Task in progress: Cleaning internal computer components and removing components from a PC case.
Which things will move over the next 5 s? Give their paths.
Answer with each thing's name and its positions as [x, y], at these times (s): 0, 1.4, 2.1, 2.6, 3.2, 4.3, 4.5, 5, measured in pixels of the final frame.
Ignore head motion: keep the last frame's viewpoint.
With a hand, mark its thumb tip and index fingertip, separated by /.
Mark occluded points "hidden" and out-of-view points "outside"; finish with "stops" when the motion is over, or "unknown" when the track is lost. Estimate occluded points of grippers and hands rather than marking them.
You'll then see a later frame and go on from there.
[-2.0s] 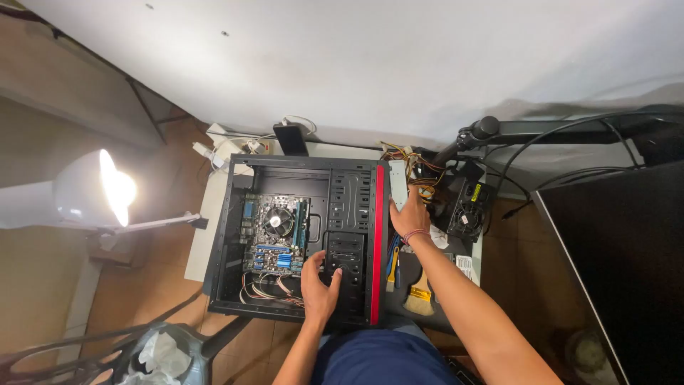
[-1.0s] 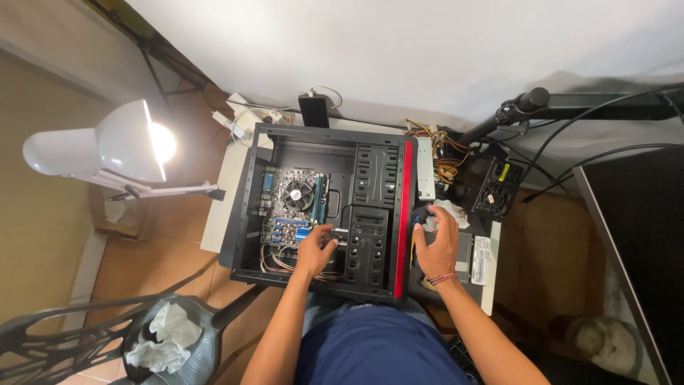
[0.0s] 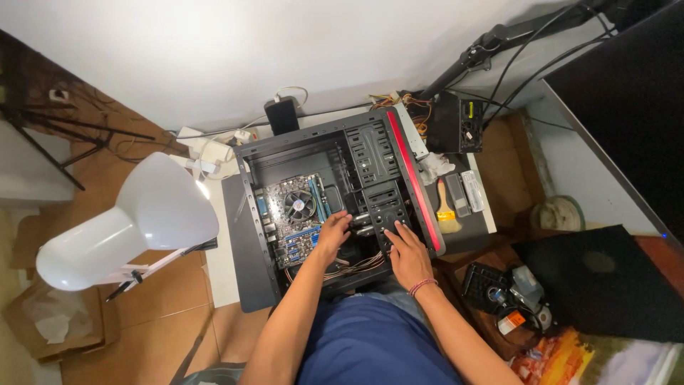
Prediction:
left hand: [348, 218]/[348, 213] [360, 211]/[337, 209] [370, 217]/[340, 212] [372, 216]/[340, 212] [362, 220]/[338, 207] [353, 233]/[340, 221] stops
right hand: [394, 247]/[387, 231] [434, 208]/[435, 195] [427, 206]/[430, 193] [434, 206]/[435, 187] [445, 208]/[442, 196] [430, 192]/[424, 210] [429, 193]/[433, 206] [430, 200]/[439, 228]

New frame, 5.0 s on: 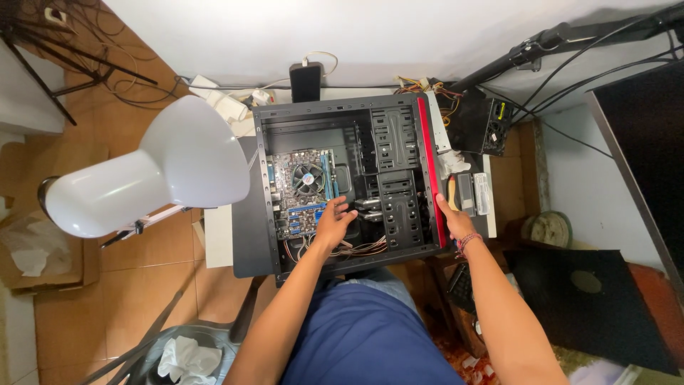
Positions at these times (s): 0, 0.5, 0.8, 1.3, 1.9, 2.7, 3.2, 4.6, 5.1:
blue-handled screwdriver: hidden hidden hidden [433, 212] [409, 223] [404, 202] [403, 199] [402, 199] [410, 209]
left hand: [355, 213]/[344, 198] [355, 212]/[345, 198] [358, 210]/[347, 195] [362, 212]/[353, 193] [355, 194]/[347, 195] [367, 204]/[350, 181] [370, 201]/[353, 178] [369, 201]/[350, 178] [362, 204]/[344, 180]
right hand: [439, 196]/[440, 225] [439, 195]/[437, 220] [453, 199]/[451, 199] [430, 214]/[434, 196] [407, 223]/[406, 215] [405, 205]/[404, 195] [403, 201]/[402, 191] [404, 202]/[404, 193] [411, 213]/[414, 207]

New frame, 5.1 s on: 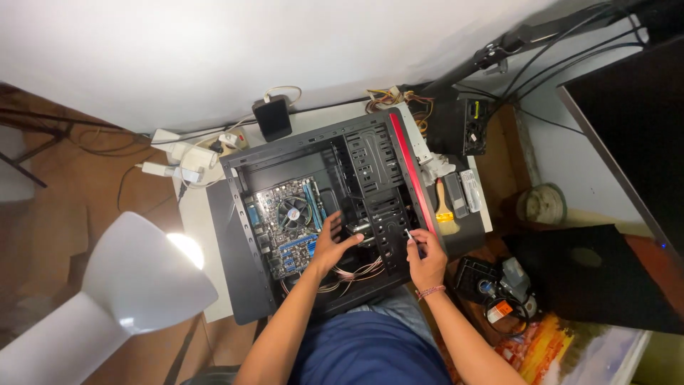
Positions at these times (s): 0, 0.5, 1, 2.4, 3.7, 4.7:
left hand: [360, 238]/[337, 211] [356, 246]/[348, 225] [373, 254]/[354, 223] [360, 231]/[344, 221] [365, 229]/[347, 218] [410, 254]/[408, 235]
right hand: [412, 241]/[414, 234] [404, 238]/[408, 230] [399, 242]/[400, 235] [389, 238]/[394, 235] [387, 232]/[397, 230] [398, 242]/[400, 224]

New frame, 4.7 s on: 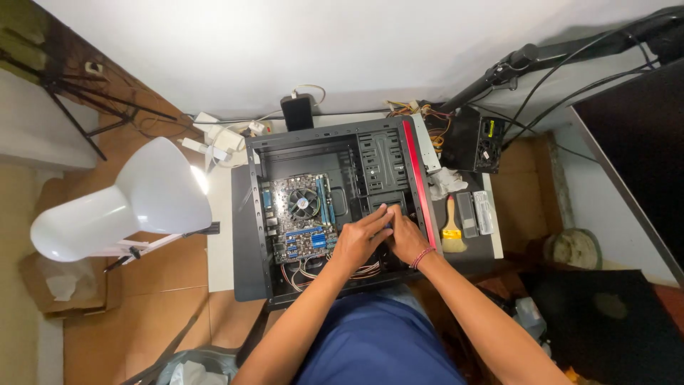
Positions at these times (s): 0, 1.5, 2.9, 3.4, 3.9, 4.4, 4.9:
blue-handled screwdriver: [389, 217] [404, 230] [405, 227] [397, 227] [397, 225] stops
left hand: [389, 232]/[389, 213] [412, 234]/[403, 226] [400, 230]/[394, 227] [399, 232]/[395, 219] [399, 228]/[389, 224] [390, 225]/[394, 224] [394, 225]/[386, 218]

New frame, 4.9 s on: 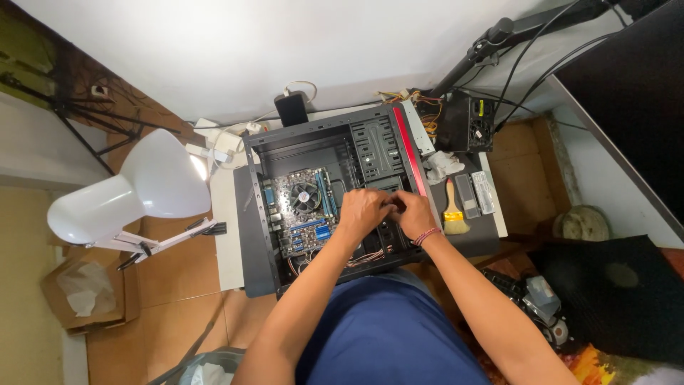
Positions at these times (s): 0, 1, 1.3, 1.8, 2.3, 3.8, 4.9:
left hand: [393, 207]/[385, 201] [390, 214]/[390, 203] [388, 215]/[393, 207] [389, 213]/[382, 207] [390, 208]/[387, 202] [377, 220]/[379, 211] [380, 219]/[379, 211]
right hand: [389, 210]/[389, 201] [390, 214]/[389, 204] [388, 217]/[389, 187] [386, 216]/[388, 202] [386, 215]/[388, 192] [391, 213]/[387, 204] [394, 213]/[390, 199]

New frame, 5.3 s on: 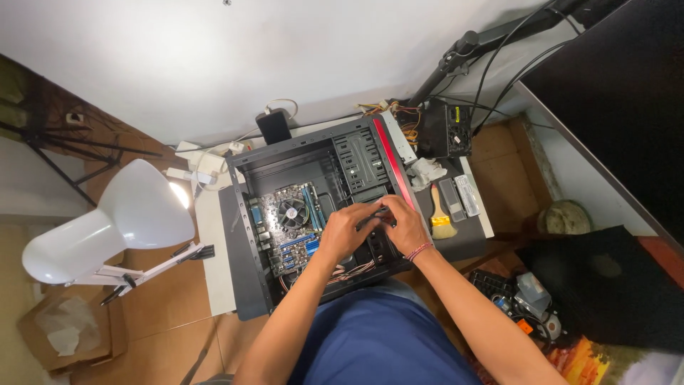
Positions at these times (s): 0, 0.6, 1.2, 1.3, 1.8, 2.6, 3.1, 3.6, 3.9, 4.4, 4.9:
blue-handled screwdriver: [381, 213] [384, 216] [389, 217] [386, 215] [385, 215] [385, 212] [389, 219] [401, 223] [408, 214] [393, 238] [393, 251]
left hand: [376, 220]/[378, 204] [386, 220]/[378, 213] [384, 220]/[381, 213] [383, 218]/[377, 213] [381, 219]/[378, 214] [386, 218]/[379, 212] [371, 230]/[372, 221] [374, 229]/[372, 227] [372, 218]/[367, 216] [359, 210]/[364, 207] [375, 217]/[375, 208]
right hand: [380, 222]/[380, 204] [382, 222]/[382, 205] [378, 227]/[382, 191] [377, 226]/[380, 194] [379, 224]/[381, 192] [381, 224]/[383, 200] [390, 223]/[386, 212] [404, 227]/[401, 218] [409, 218]/[411, 210] [395, 214]/[388, 208] [382, 211]/[375, 219]

